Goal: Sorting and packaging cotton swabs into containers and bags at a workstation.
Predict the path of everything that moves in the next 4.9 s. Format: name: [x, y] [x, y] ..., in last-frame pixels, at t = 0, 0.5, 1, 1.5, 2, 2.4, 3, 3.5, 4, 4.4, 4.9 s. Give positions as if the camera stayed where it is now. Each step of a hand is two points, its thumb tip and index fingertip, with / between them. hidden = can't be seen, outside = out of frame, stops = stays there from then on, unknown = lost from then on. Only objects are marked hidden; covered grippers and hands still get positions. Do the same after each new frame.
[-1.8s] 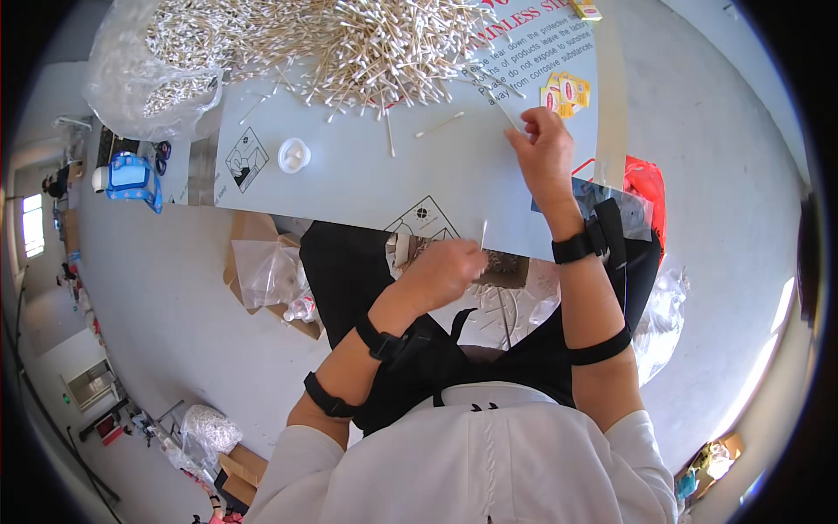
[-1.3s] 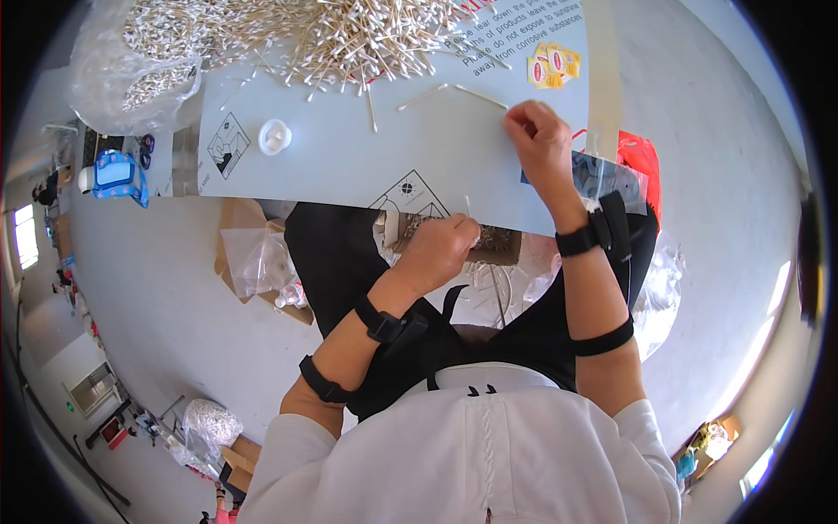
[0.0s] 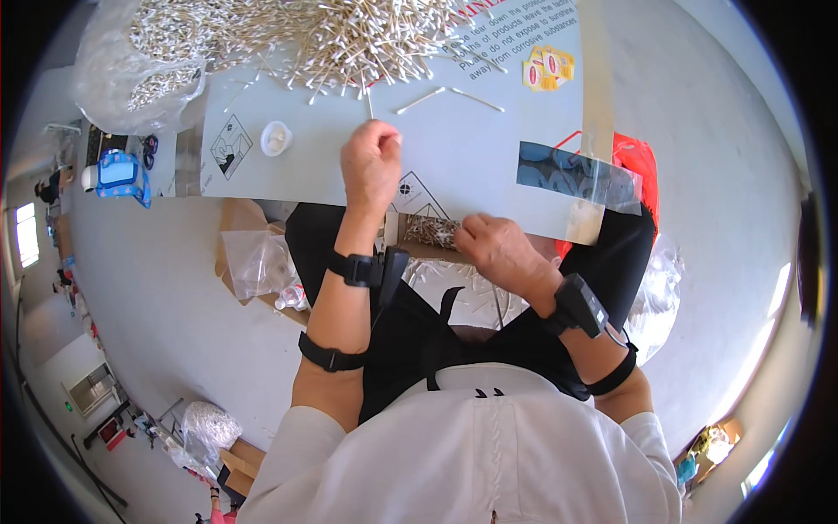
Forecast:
loose heap of cotton swabs: [364, 35] [364, 35] [377, 7] [374, 5] outside [360, 7] [361, 17] stops
single cotton swab: [420, 100] [444, 98] hidden hidden hidden hidden hidden hidden hidden hidden hidden
left hand: [402, 138]/[396, 139] [431, 107]/[426, 90] [381, 58]/[396, 15] [339, 15]/outside outside outside [407, 80]/[404, 56] [392, 65]/[387, 36] [395, 67]/[388, 37] [397, 67]/[390, 36] [388, 62]/[380, 33]
right hand: [472, 245]/[472, 242] [483, 124]/[484, 113] [403, 62]/[418, 27] [436, 48]/[448, 17] outside [428, 63]/[421, 51] [485, 130]/[485, 110] [444, 41]/[444, 36] [446, 26]/[447, 30] [445, 32]/[447, 33] [472, 14]/[472, 16]

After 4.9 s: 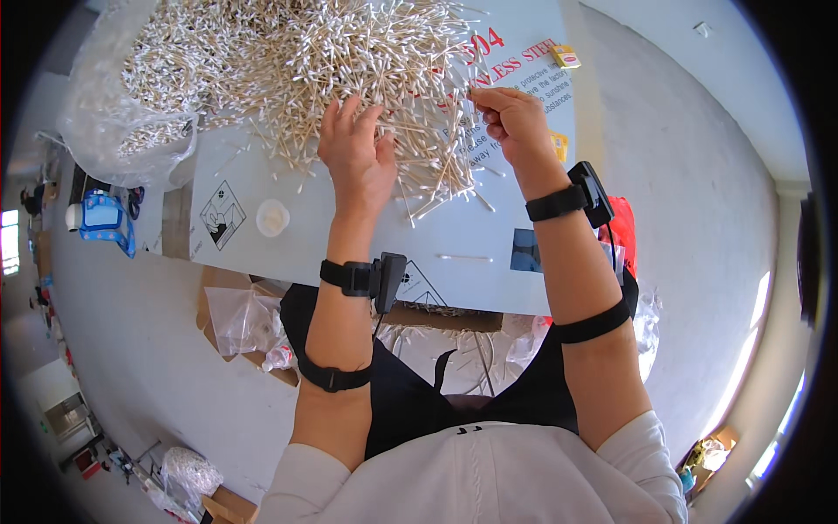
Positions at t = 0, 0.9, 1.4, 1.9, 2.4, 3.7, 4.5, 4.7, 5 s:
small bunch of cotton swabs: hidden hidden hidden hidden hidden [442, 216] [446, 205] [455, 224] [464, 237]
single cotton swab: hidden hidden hidden [376, 148] [483, 259] hidden hidden hidden hidden
left hand: [386, 140]/[381, 109] [389, 192]/[378, 181] [428, 203]/[418, 202] [372, 141]/[371, 147] [471, 281]/[464, 289] [436, 333]/[445, 320] [449, 223]/[437, 215] [446, 235]/[442, 232] [458, 225]/[461, 217]
right hand: [473, 93]/[472, 93] [487, 285]/[489, 279] [481, 261]/[486, 256] [480, 260]/[486, 258] [483, 242]/[475, 248] [475, 274]/[479, 270] [475, 270]/[477, 267] [476, 270]/[479, 265] [483, 272]/[492, 258]

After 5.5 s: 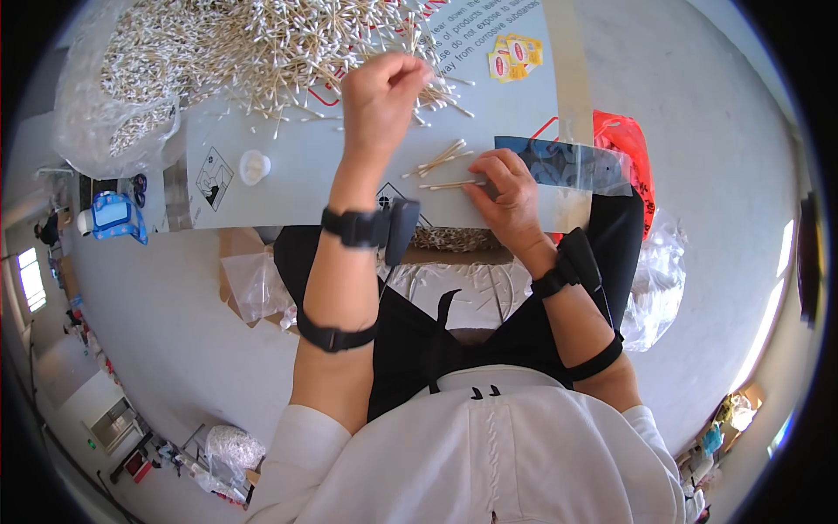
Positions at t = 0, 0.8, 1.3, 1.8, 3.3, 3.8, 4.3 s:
small bunch of cotton swabs: [443, 159] [443, 159] [443, 159] [443, 159] [443, 159] [443, 159] [464, 155]
left hand: [429, 83]/[426, 80] [418, 142]/[418, 140] [414, 105]/[412, 95] [418, 89]/[421, 81] [378, 115]/[385, 102] [358, 140]/[358, 128] [453, 140]/[458, 135]
right hand: [472, 188]/[476, 173] [471, 183]/[478, 168] [444, 104]/[446, 87] [458, 94]/[460, 92] [485, 193]/[489, 190] [472, 188]/[473, 161] [480, 187]/[482, 177]

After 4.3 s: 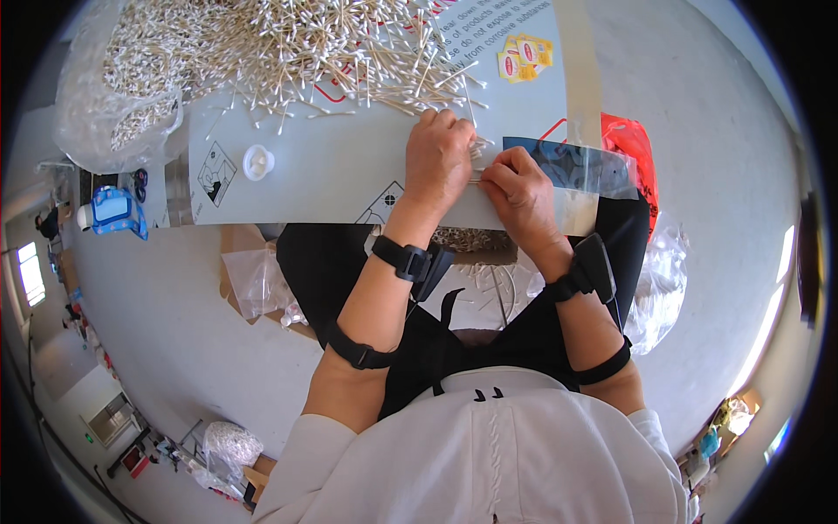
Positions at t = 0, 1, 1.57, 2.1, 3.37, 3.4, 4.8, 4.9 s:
left hand: [460, 140]/[466, 135] [409, 95]/[405, 93] [423, 134]/[425, 126] [440, 123]/[438, 116] [451, 186]/[432, 131] [449, 183]/[420, 129] [464, 143]/[424, 103] [443, 131]/[414, 99]
right hand: [487, 187]/[490, 178] [495, 143]/[501, 141] [472, 107]/[476, 102] [479, 105]/[480, 105] [498, 208]/[501, 205] [497, 197]/[500, 194] [531, 140]/[532, 114] [533, 122]/[532, 99]

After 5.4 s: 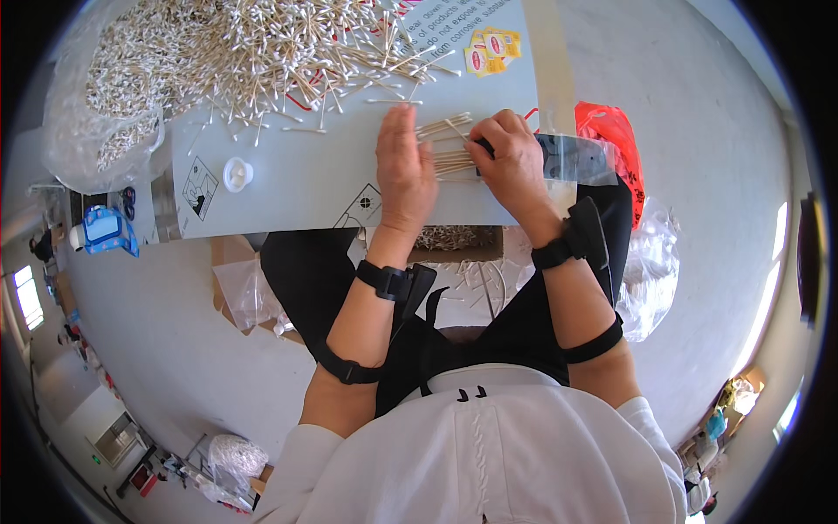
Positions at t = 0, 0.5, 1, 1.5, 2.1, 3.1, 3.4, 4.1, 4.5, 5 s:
small bunch of cotton swabs: [448, 155] [454, 146] [454, 155] [449, 156] [453, 156] [453, 156] [453, 156] [453, 156] [459, 156] [465, 150]
left hand: [434, 142]/[411, 105] [460, 162]/[432, 118] [454, 160]/[431, 115] [419, 111]/[421, 109] [442, 105]/[439, 104] [423, 103]/[429, 92] [431, 109]/[432, 102] [428, 104]/[432, 91] [437, 106]/[442, 90] [458, 139]/[459, 103]
right hand: [475, 142]/[482, 133] [479, 144]/[483, 136] [474, 117]/[479, 109] [463, 149]/[460, 136] [482, 123]/[475, 102] [490, 117]/[491, 99] [490, 120]/[491, 107] [501, 128]/[496, 109] [499, 114]/[491, 91] [498, 104]/[490, 90]

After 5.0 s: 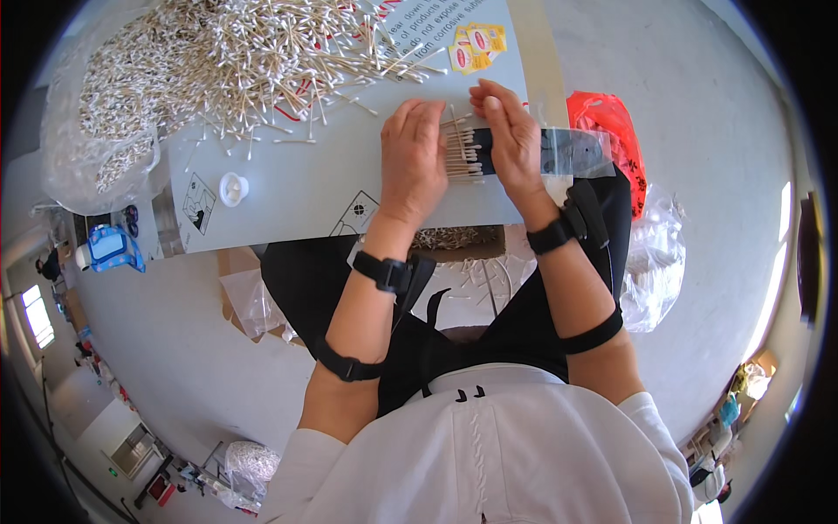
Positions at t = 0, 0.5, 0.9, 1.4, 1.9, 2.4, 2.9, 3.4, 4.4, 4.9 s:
left hand: [447, 138]/[446, 102] [438, 142]/[423, 100] [458, 165]/[427, 114] [487, 188]/[453, 122] [471, 166]/[429, 109] [400, 125]/[392, 94] [400, 125]/[400, 90] [395, 128]/[390, 92] [484, 197]/[460, 123] unknown
right hand: [485, 100]/[478, 86] [456, 140]/[471, 138] [469, 105]/[468, 104] [510, 118]/[493, 105] [518, 124]/[503, 100] [509, 109]/[495, 86] [498, 115]/[490, 87] [513, 113]/[497, 91] [494, 177]/[492, 168] [493, 178]/[491, 170]

